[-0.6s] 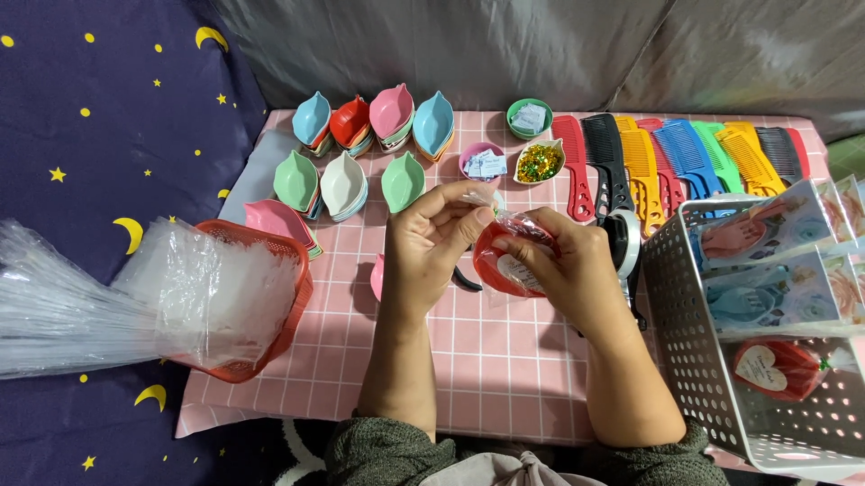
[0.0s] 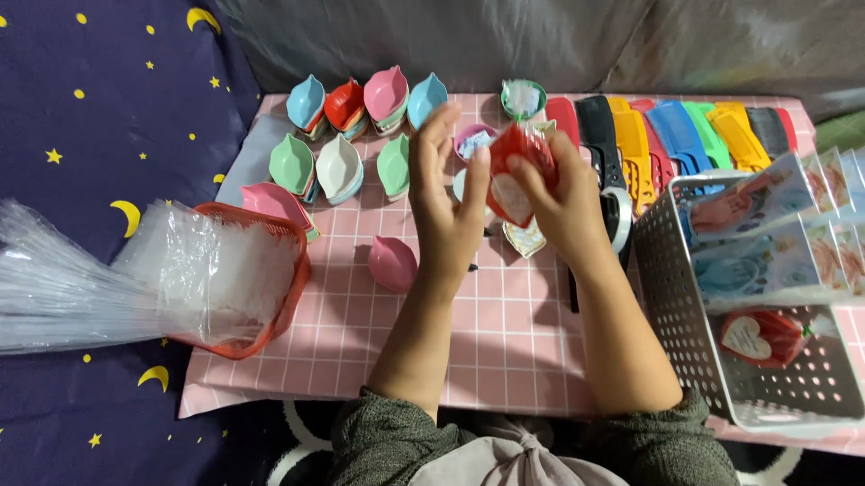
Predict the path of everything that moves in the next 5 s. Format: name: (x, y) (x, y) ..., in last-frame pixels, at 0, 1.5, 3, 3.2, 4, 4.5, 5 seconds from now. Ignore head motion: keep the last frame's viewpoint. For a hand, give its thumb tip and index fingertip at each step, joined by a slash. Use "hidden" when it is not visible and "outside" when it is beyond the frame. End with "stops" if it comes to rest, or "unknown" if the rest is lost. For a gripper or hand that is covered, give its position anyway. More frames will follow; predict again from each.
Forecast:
red leaf-shaped dish wrapped in clear plastic with a heart label: (520, 173) (500, 284) hidden (806, 358) (741, 340) stops
left hand: (481, 149)/(456, 108) (496, 311)/(490, 278) (438, 310)/(456, 291) (441, 312)/(464, 300) (439, 314)/(462, 306) (435, 318)/(454, 305) (316, 335)/(314, 327)
right hand: (509, 162)/(523, 165) (493, 310)/(502, 275) unknown

